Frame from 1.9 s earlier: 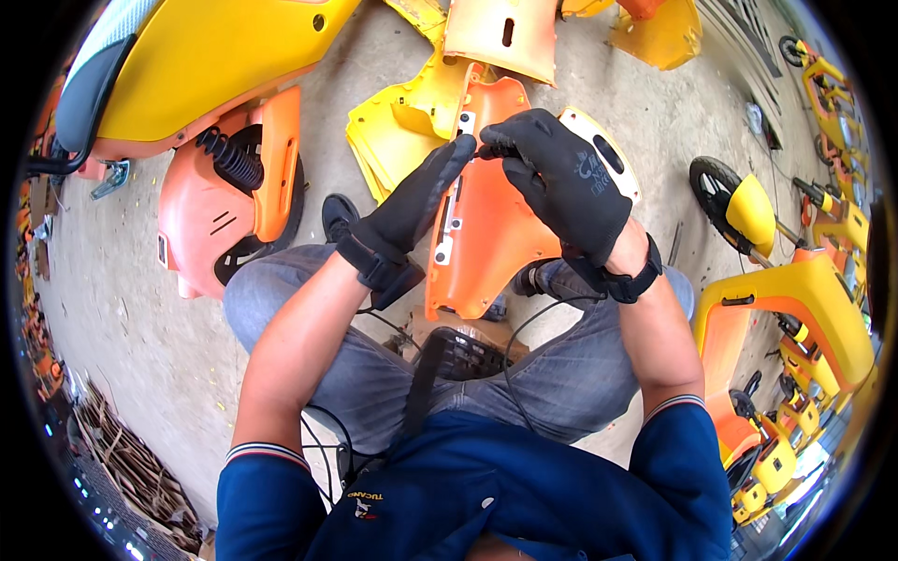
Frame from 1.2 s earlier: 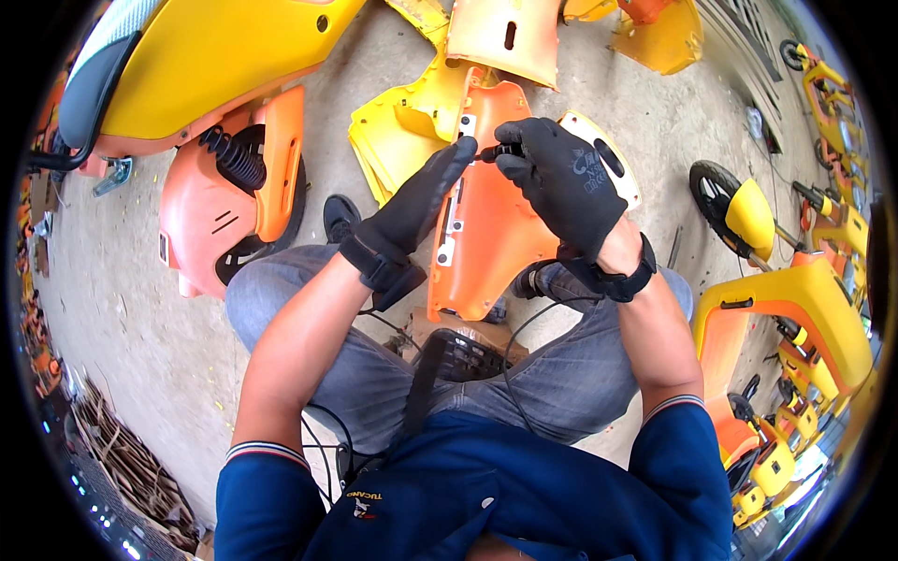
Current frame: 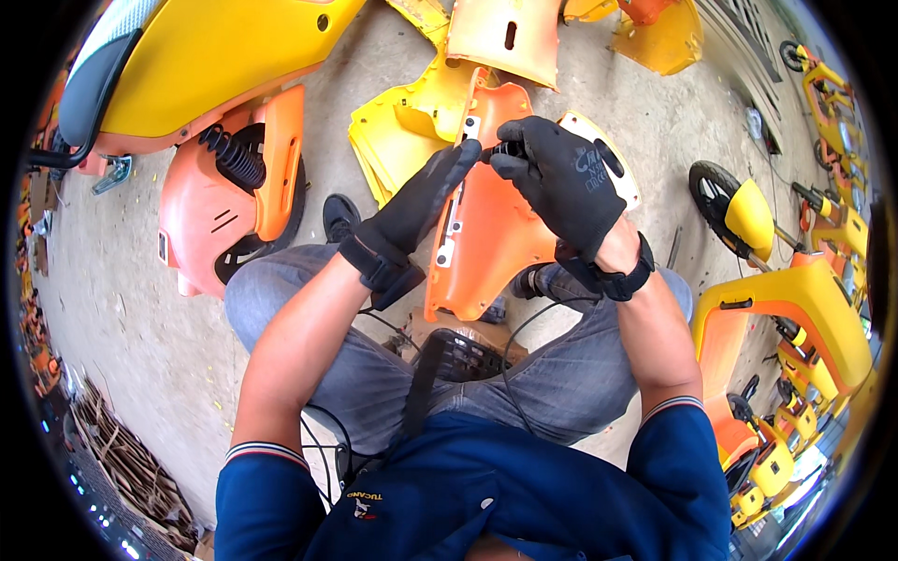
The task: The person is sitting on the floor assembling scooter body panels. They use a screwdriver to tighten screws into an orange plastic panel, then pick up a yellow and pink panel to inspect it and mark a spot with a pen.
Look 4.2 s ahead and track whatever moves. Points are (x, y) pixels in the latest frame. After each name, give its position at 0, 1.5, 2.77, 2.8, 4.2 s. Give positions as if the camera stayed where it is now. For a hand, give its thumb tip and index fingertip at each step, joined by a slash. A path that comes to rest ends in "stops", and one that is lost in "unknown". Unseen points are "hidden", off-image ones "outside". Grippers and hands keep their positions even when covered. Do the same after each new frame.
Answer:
orange-pink panel with black oval window: (488, 217) (488, 219) (482, 215) (483, 214) (459, 151)
small black screwdriver: (495, 151) (496, 150) (501, 145) (501, 145) (605, 105)
left hand: (470, 148)/(492, 144) (471, 142)/(495, 157) (460, 146)/(477, 152) (458, 145)/(476, 151) (407, 116)/(445, 107)
right hand: (506, 169)/(505, 141) (502, 163)/(506, 139) (485, 153)/(501, 141) (488, 153)/(502, 140) (580, 104)/(557, 110)

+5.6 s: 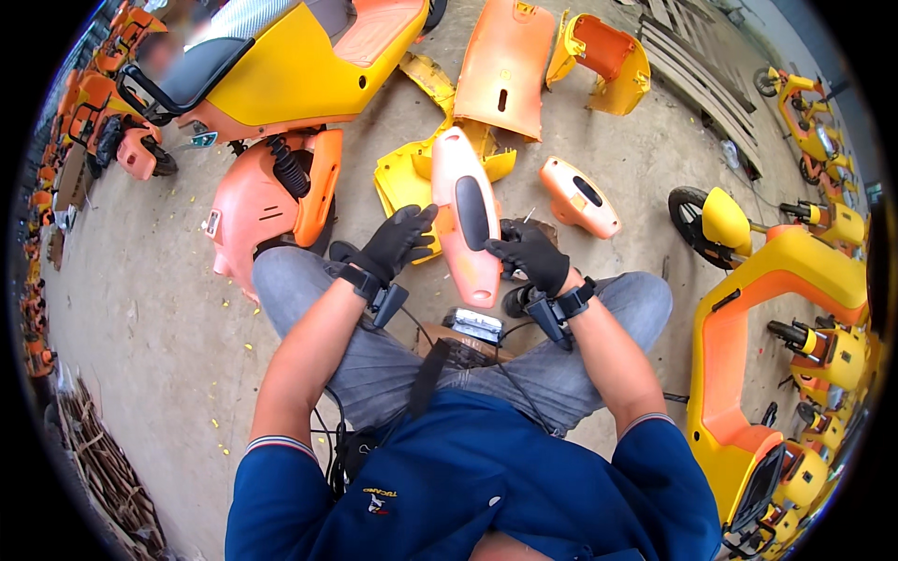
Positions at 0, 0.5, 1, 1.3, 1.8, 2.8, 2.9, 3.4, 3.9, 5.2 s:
orange-pink panel with black oval window: (466, 217) (407, 212) (395, 180) (394, 171) (388, 164) (388, 163) (397, 164) (443, 184) (449, 182) (441, 189)
curved yellow cover: (484, 154) (484, 154) (484, 154) (484, 154) (473, 162) (530, 102) (568, 103) (548, 177) (528, 179) (537, 185)
left hand: (428, 215)/(429, 211) (419, 217)/(406, 211) (384, 172)/(381, 171) (378, 167)/(376, 162) (380, 173)/(370, 164) (335, 175)/(368, 165) (339, 173)/(372, 163) (388, 185)/(418, 175) (401, 187)/(428, 166) (394, 165)/(437, 162)
right hand: (488, 246)/(487, 246) (412, 252)/(420, 247) (444, 176)/(436, 178) (492, 172)/(493, 175) (472, 193)/(470, 183) (570, 122)/(566, 124) (591, 128)/(581, 121) (558, 194)/(549, 174) (554, 212)/(549, 191) (561, 219)/(559, 200)

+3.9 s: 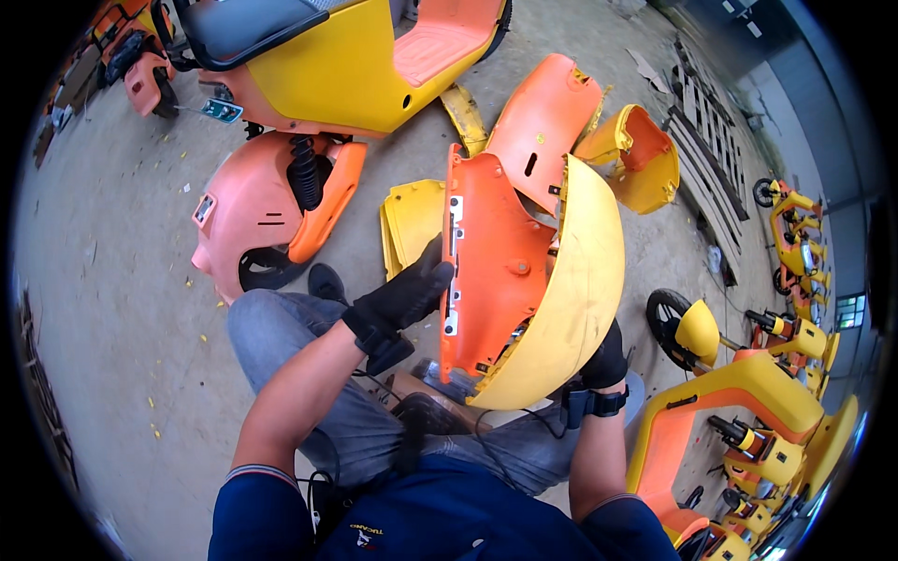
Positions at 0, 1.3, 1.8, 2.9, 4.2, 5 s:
orange-pink panel with black oval window: (490, 264) (479, 269) (468, 272) (481, 281) (489, 289) (509, 305)
curved yellow cover: (572, 292) (574, 298) (524, 292) (527, 297) (527, 300) (553, 312)
left hand: (444, 258)/(466, 234) (442, 231)/(479, 235) (444, 236)/(481, 241) (470, 257)/(492, 252) (485, 268)/(495, 249) (492, 289)/(496, 255)
right hand: (574, 317)/(573, 292) (578, 325)/(578, 302) (567, 321)/(560, 303) (550, 331)/(553, 306) (560, 311)/(568, 289) (586, 314)/(561, 300)

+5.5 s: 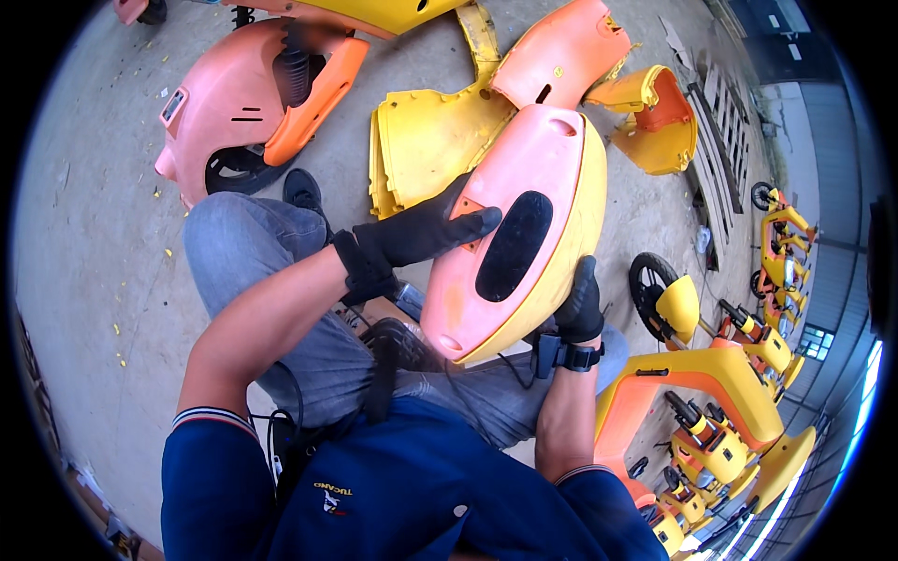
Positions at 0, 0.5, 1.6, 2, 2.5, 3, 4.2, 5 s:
orange-pink panel with black oval window: (509, 236) (503, 231) (510, 238) (487, 227) (486, 232) (479, 236) (476, 203) (475, 196)
curved yellow cover: (568, 252) (563, 243) (575, 254) (553, 251) (552, 255) (552, 254) (537, 219) (541, 206)
left hand: (499, 216)/(504, 184) (495, 204)/(505, 186) (479, 186)/(494, 186) (488, 226)/(496, 181) (486, 240)/(497, 189) (490, 236)/(501, 183) (463, 166)/(474, 149) (460, 147)/(481, 147)
right hand: (580, 259)/(558, 237) (582, 239)/(553, 221) (586, 257)/(555, 231) (569, 289)/(543, 228) (573, 300)/(548, 224) (548, 286)/(540, 230) (538, 248)/(540, 224) (561, 237)/(555, 207)

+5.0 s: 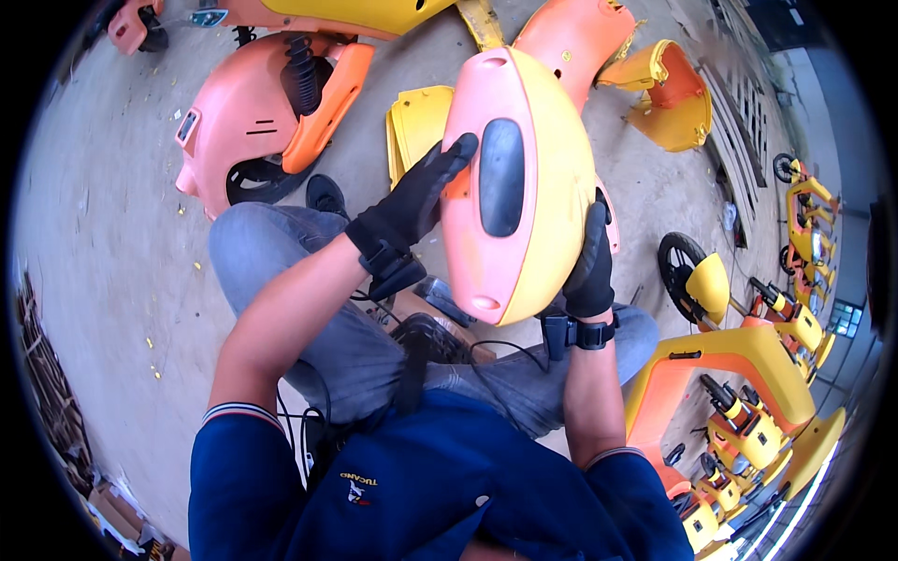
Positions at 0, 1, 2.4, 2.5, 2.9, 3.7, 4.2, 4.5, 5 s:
orange-pink panel with black oval window: (491, 185) (429, 152) (499, 216) (501, 225) (524, 248) (553, 178) (565, 166) (601, 179) (597, 164)
curved yellow cover: (557, 189) (500, 151) (534, 152) (537, 163) (553, 183) (556, 115) (556, 105) (584, 113) (578, 97)
left hand: (470, 138)/(493, 136) (396, 117)/(449, 93) (415, 98)/(427, 92) (414, 108)/(421, 89) (449, 143)/(463, 165) (450, 127)/(470, 140) (457, 142)/(478, 148) (479, 180)/(488, 164) (464, 141)/(486, 136)
right hand: (581, 220)/(572, 190) (516, 281)/(546, 208) (588, 253)/(582, 220) (595, 251)/(590, 219) (628, 244)/(626, 215) (655, 202)/(631, 181) (576, 169)/(554, 167) (611, 179)/(573, 161) (597, 180)/(569, 163)

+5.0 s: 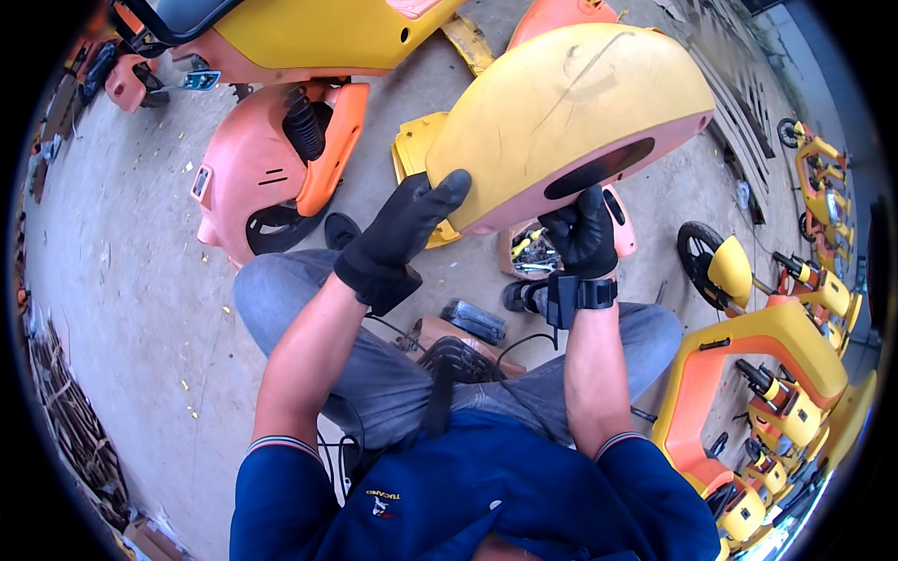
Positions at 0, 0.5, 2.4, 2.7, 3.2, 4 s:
orange-pink panel with black oval window: (592, 173) (572, 147) (535, 216) (525, 226) (494, 232) (491, 235)
curved yellow cover: (564, 109) (536, 88) (476, 178) (467, 186) (452, 171) (430, 210)
left hand: (459, 172)/(483, 162) (435, 157)/(468, 150) (473, 203)/(464, 150) (470, 207)/(456, 136) (487, 224)/(466, 143) (461, 192)/(455, 156)
right hand: (596, 187)/(568, 175) (570, 174)/(564, 156) (536, 227)/(542, 179) (531, 226)/(536, 191) (494, 243)/(515, 205) (532, 235)/(537, 209)

